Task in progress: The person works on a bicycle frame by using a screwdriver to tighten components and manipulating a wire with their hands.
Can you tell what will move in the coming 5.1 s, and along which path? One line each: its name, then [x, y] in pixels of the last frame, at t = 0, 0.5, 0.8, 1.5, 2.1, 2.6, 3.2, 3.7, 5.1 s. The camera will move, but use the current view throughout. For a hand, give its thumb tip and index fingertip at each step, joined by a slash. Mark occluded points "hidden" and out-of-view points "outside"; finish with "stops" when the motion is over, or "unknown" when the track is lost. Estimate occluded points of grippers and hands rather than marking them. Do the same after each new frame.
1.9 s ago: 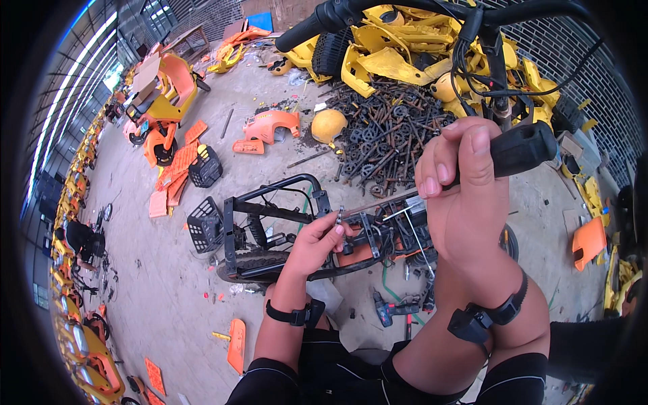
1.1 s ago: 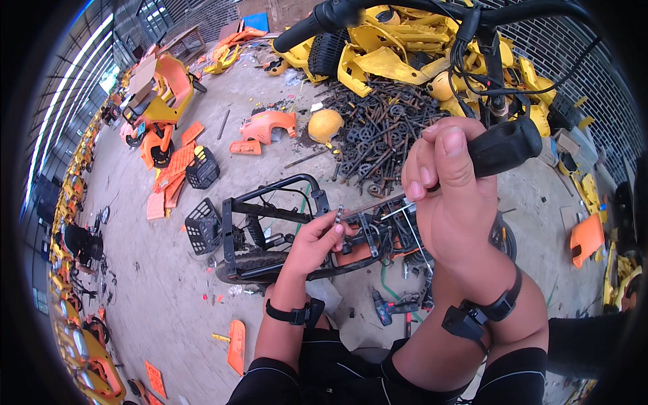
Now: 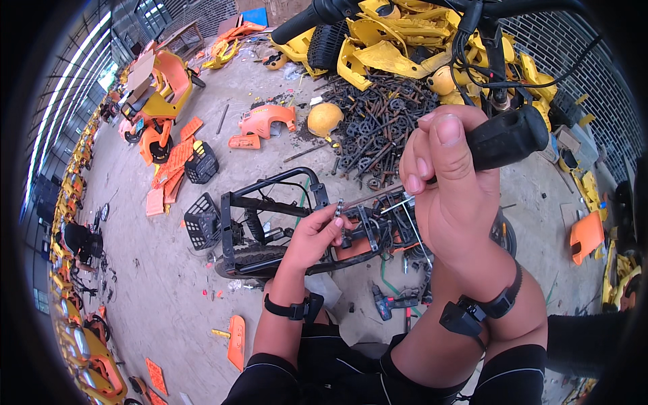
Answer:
long screwdriver with black handle: [486, 145] [438, 147] [430, 145] [422, 160] [339, 217] [399, 172] [336, 205] [361, 230] [377, 127]
metal bicycle chain: [339, 210] [336, 208] [335, 208] [337, 208] [336, 207] [334, 207] [327, 217] [321, 225] [321, 222]
left hand: [341, 218]/[348, 221] [338, 217]/[345, 208] [338, 217]/[344, 207] [338, 215]/[346, 210] [336, 221]/[344, 216] [333, 213]/[342, 209] [325, 205]/[329, 214] [320, 217]/[321, 220] [320, 229]/[317, 218]
right hand: [444, 117]/[421, 118] [374, 132]/[382, 140] [368, 125]/[374, 145] [347, 146]/[360, 174] [320, 216]/[340, 212] [352, 171]/[372, 175] [347, 216]/[349, 199] [314, 224]/[325, 215] [352, 131]/[343, 123]

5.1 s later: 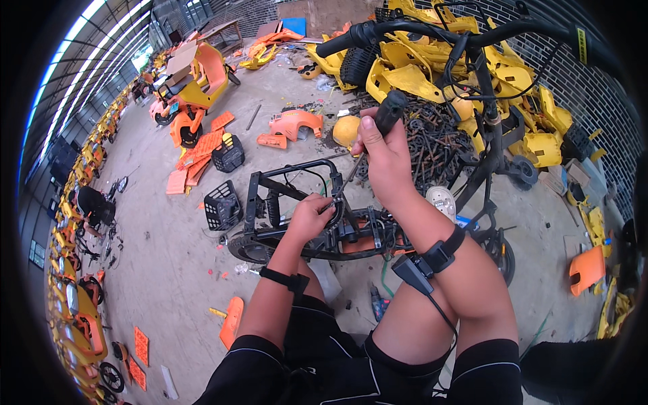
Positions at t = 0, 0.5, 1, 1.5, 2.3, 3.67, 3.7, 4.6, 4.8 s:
long screwdriver with black handle: [383, 119] [371, 127] [370, 131] [367, 130] [361, 134] [332, 158] [332, 158] [337, 153] [339, 142]
right hand: [365, 119]/[361, 116] [351, 135]/[350, 128] [353, 144]/[348, 135] [349, 144]/[344, 136] [337, 142]/[337, 144] [298, 168]/[310, 175] [298, 168]/[310, 175] [308, 158]/[314, 140] [316, 150]/[329, 119]

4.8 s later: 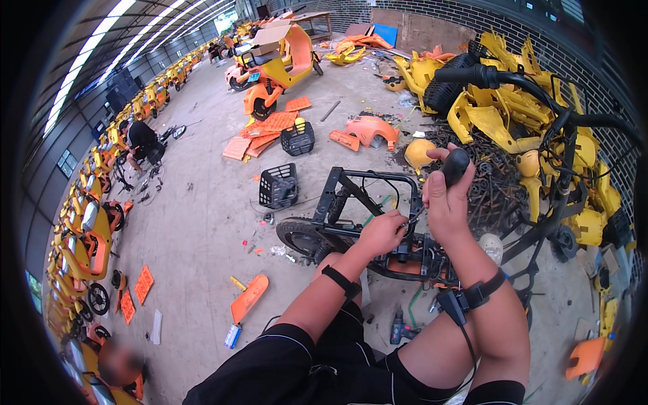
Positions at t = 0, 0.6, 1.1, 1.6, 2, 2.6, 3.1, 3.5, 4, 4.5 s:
long screwdriver with black handle: [453, 170] [416, 169] [437, 174] [445, 177] [452, 176] [451, 176] [487, 166] [490, 167] [509, 161] [510, 158]
right hand: [433, 171]/[447, 146] [404, 180]/[433, 141] [422, 179]/[438, 148] [430, 181]/[447, 155] [430, 168]/[443, 152] [432, 167]/[439, 154] [469, 151]/[479, 141] [469, 152]/[481, 142] [497, 142]/[504, 142] [500, 144]/[504, 147]

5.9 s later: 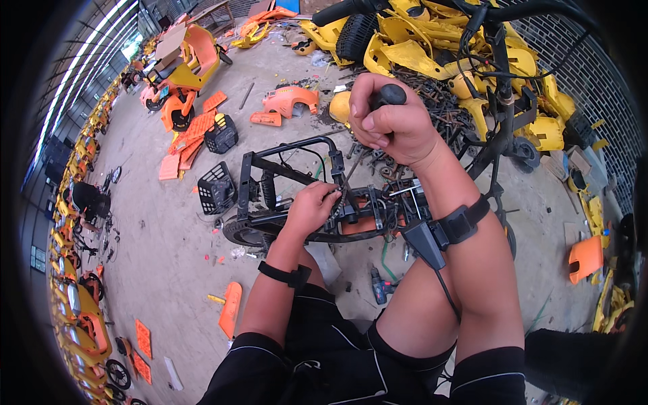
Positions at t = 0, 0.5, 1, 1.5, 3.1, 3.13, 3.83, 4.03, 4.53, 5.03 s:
long screwdriver with black handle: [385, 102] [386, 110] [388, 110] [374, 124] [379, 103] [380, 106] [355, 109] [359, 109] [365, 107] [345, 105]
left hand: [338, 194]/[335, 187] [337, 194]/[335, 188] [339, 193]/[336, 188] [340, 193]/[337, 188] [340, 190]/[332, 191] [340, 190]/[332, 192] [337, 187]/[331, 194] [337, 188]/[330, 194] [337, 188]/[329, 195] [334, 190]/[325, 197]
right hand: [367, 124]/[359, 113] [355, 121]/[351, 108] [350, 113]/[350, 95] [342, 145]/[337, 134] [363, 96]/[378, 66] [362, 97]/[376, 68] [334, 109]/[342, 88] [338, 108]/[346, 88] [340, 107]/[349, 95] [325, 126]/[328, 110]

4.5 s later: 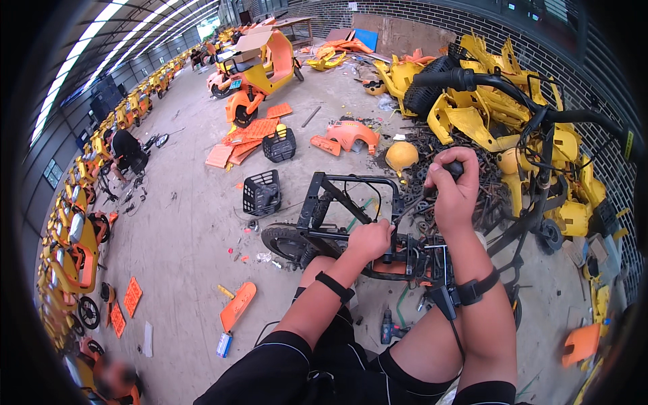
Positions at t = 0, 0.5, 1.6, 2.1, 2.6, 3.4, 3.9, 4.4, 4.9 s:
long screwdriver with black handle: [452, 172] [440, 167] [459, 171] [450, 175] [457, 172] [450, 169] [448, 157] [452, 155] [451, 173]
right hand: [433, 166]/[443, 160] [422, 177]/[428, 166] [440, 172]/[436, 156] [433, 190]/[427, 183] [450, 195]/[440, 189] [449, 196]/[438, 193] [449, 185]/[440, 183] [445, 177]/[438, 174] [447, 144]/[442, 138]

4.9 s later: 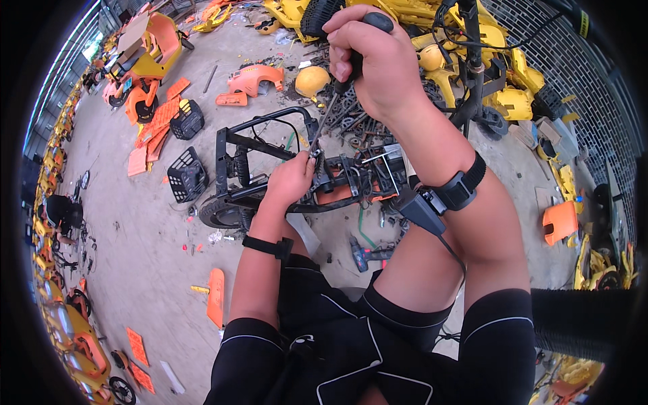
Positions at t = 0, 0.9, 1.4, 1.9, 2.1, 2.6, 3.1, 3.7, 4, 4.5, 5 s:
long screwdriver with black handle: [349, 69] [351, 93] [353, 92] [352, 92] [350, 93] [352, 94] [339, 86] [303, 64] [315, 66] [304, 58] [341, 73]
right hand: [333, 37]/[325, 32] [345, 47]/[341, 46] [346, 52]/[342, 49] [344, 53]/[341, 50] [341, 54]/[337, 52] [337, 64]/[329, 56] [320, 73]/[308, 69] [296, 91]/[279, 91] [291, 53]/[286, 52] [294, 78]/[283, 75] [332, 42]/[332, 39]

